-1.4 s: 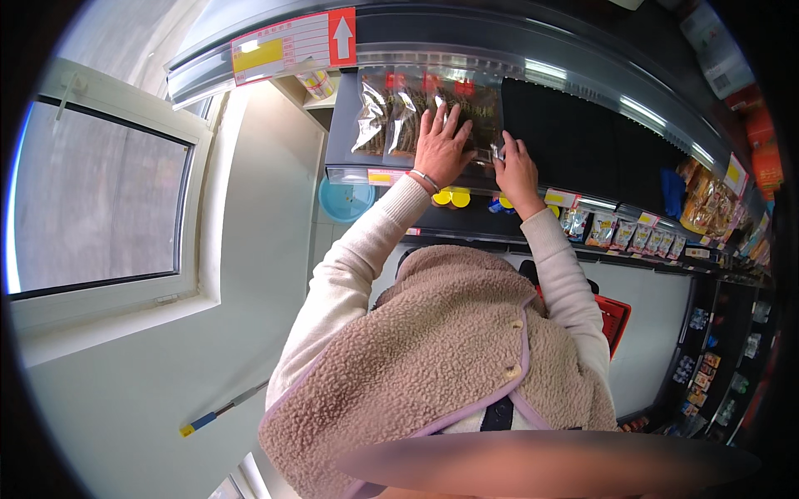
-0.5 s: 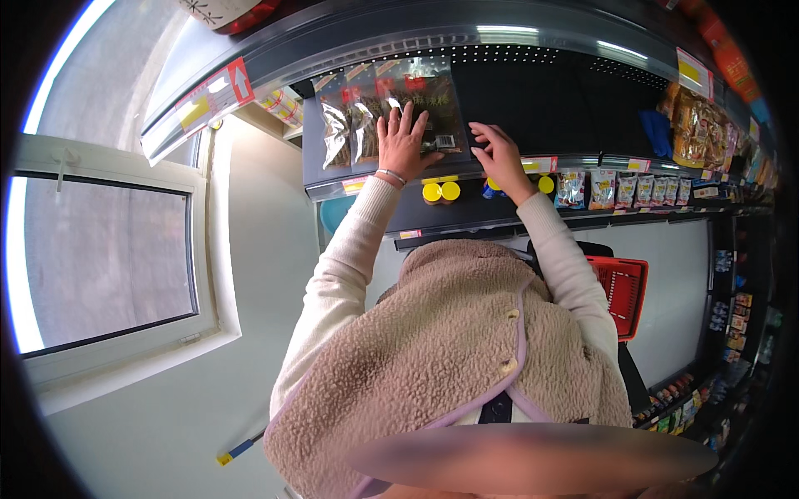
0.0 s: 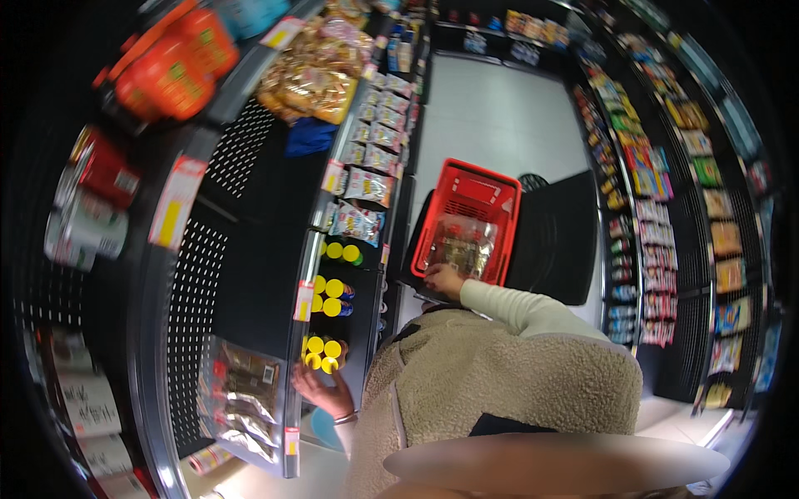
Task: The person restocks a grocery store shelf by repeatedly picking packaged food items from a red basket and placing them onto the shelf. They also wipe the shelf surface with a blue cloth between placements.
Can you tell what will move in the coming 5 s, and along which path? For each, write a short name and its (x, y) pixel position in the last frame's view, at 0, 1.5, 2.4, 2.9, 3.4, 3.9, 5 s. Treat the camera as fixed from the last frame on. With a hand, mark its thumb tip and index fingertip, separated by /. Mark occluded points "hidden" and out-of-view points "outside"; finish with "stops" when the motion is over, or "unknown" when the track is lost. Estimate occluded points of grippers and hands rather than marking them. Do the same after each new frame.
clear snack packet with red label: (462, 246) (458, 248) (430, 206) (328, 246) (237, 346) (248, 350) (249, 352)
left hand: (331, 367)/(310, 359) (390, 437)/(378, 434) (374, 271)/(368, 255) (327, 272)/(322, 270) (229, 359)/(230, 363) (244, 363)/(241, 369) (275, 361)/(244, 358)
right hand: (424, 278)/(422, 274) (462, 242)/(461, 239) (449, 194)/(445, 197) (375, 244)/(372, 245) (264, 318)/(264, 316) (280, 325)/(274, 322) (286, 330)/(265, 323)

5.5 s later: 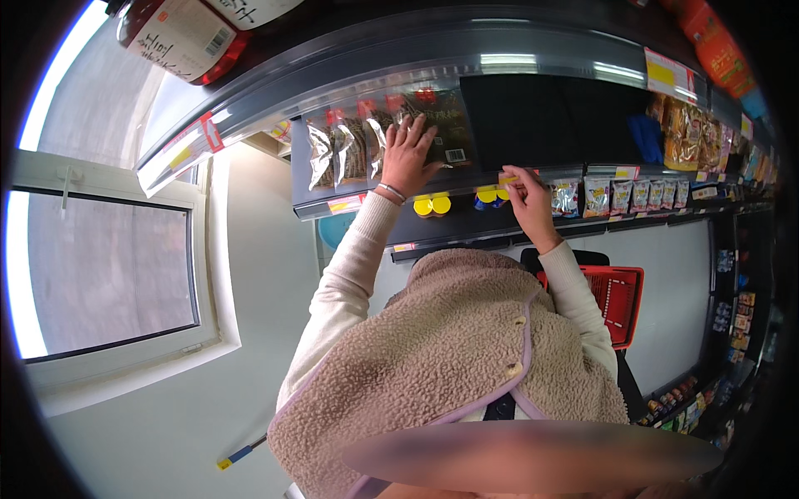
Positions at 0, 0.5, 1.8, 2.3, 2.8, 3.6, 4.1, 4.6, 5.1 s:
clear snack packet with red label: hidden (585, 301) (559, 301) (562, 302) (562, 302) (615, 304) (553, 162) (475, 121) (470, 123)
left hand: (441, 162)/(436, 128) (461, 165)/(466, 137) (447, 198)/(461, 175) (464, 220)/(478, 198) (462, 236)/(479, 214) (528, 249)/(533, 228) (522, 175)/(524, 161) (460, 116)/(450, 106) (475, 134)/(465, 103)
right hand: (508, 185)/(506, 168) (538, 237)/(538, 225) (530, 309)/(529, 308) (529, 314)/(529, 313) (532, 319)/(535, 317) (611, 284)/(606, 284) (556, 236)/(553, 234) (509, 156)/(513, 153) (510, 165)/(510, 135)

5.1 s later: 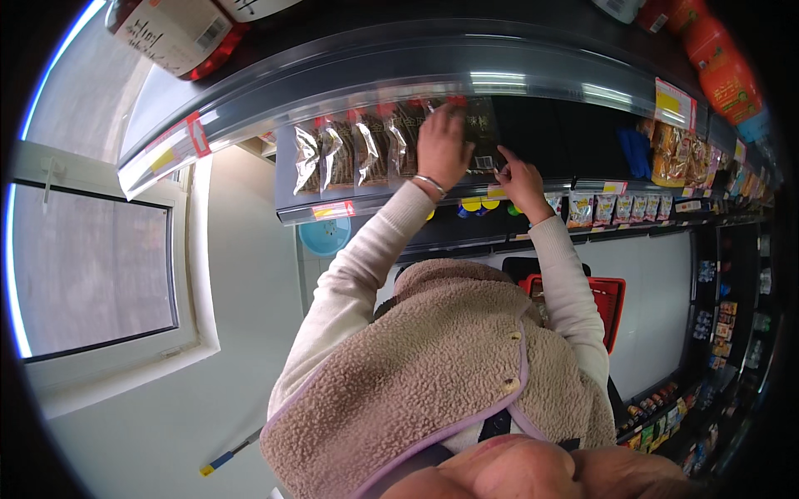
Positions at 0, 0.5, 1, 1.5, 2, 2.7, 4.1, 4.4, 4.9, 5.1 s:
clear snack packet with red label: hidden hidden hidden hidden hidden hidden (547, 308) (542, 306) (538, 307) (531, 303)
left hand: (466, 144)/(458, 113) (477, 152)/(469, 125) (461, 148)/(450, 120) (351, 152)/(325, 132) (357, 161)/(331, 142) (406, 167)/(390, 126) (482, 219)/(487, 181) (476, 255)/(500, 229) (402, 263)/(419, 242) (375, 260)/(395, 243)
right hand: (498, 176)/(500, 147) (497, 177)/(496, 153) (495, 180)/(496, 154) (432, 170)/(419, 132) (418, 175)/(413, 142) (459, 164)/(455, 130) (529, 321)/(533, 317) (521, 316)/(528, 313) (528, 316)/(526, 320) (518, 313)/(516, 315)

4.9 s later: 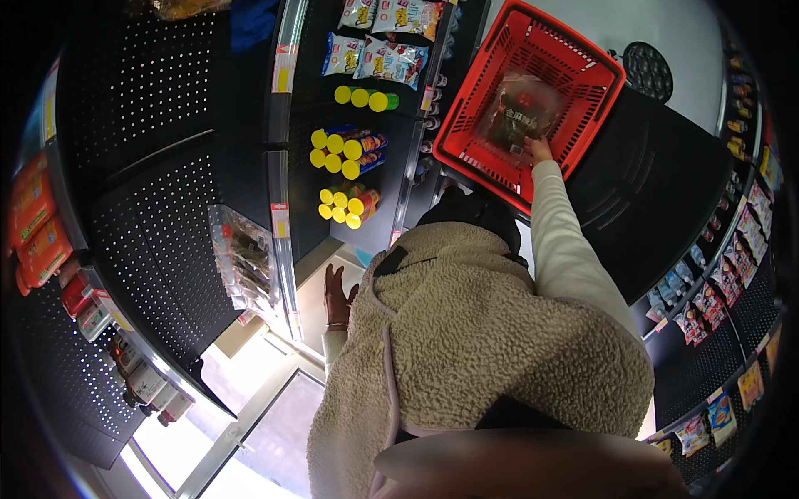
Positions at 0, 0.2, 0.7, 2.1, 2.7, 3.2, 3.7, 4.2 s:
clear snack packet with red label: (522, 115) (520, 115) (520, 109) (249, 210) (252, 213) (251, 213) (245, 212) (245, 212)
left hand: (353, 285)/(341, 266) (354, 291)/(346, 272) (360, 267)/(348, 249) (239, 223)/(237, 227) (260, 214)/(234, 213) (281, 198)/(248, 194) (282, 208)/(247, 200) (285, 232)/(255, 223)
right hand: (524, 135)/(535, 133) (523, 137)/(527, 137) (516, 115)/(519, 111) (268, 183)/(266, 181) (273, 178)/(249, 174) (275, 189)/(254, 187) unknown

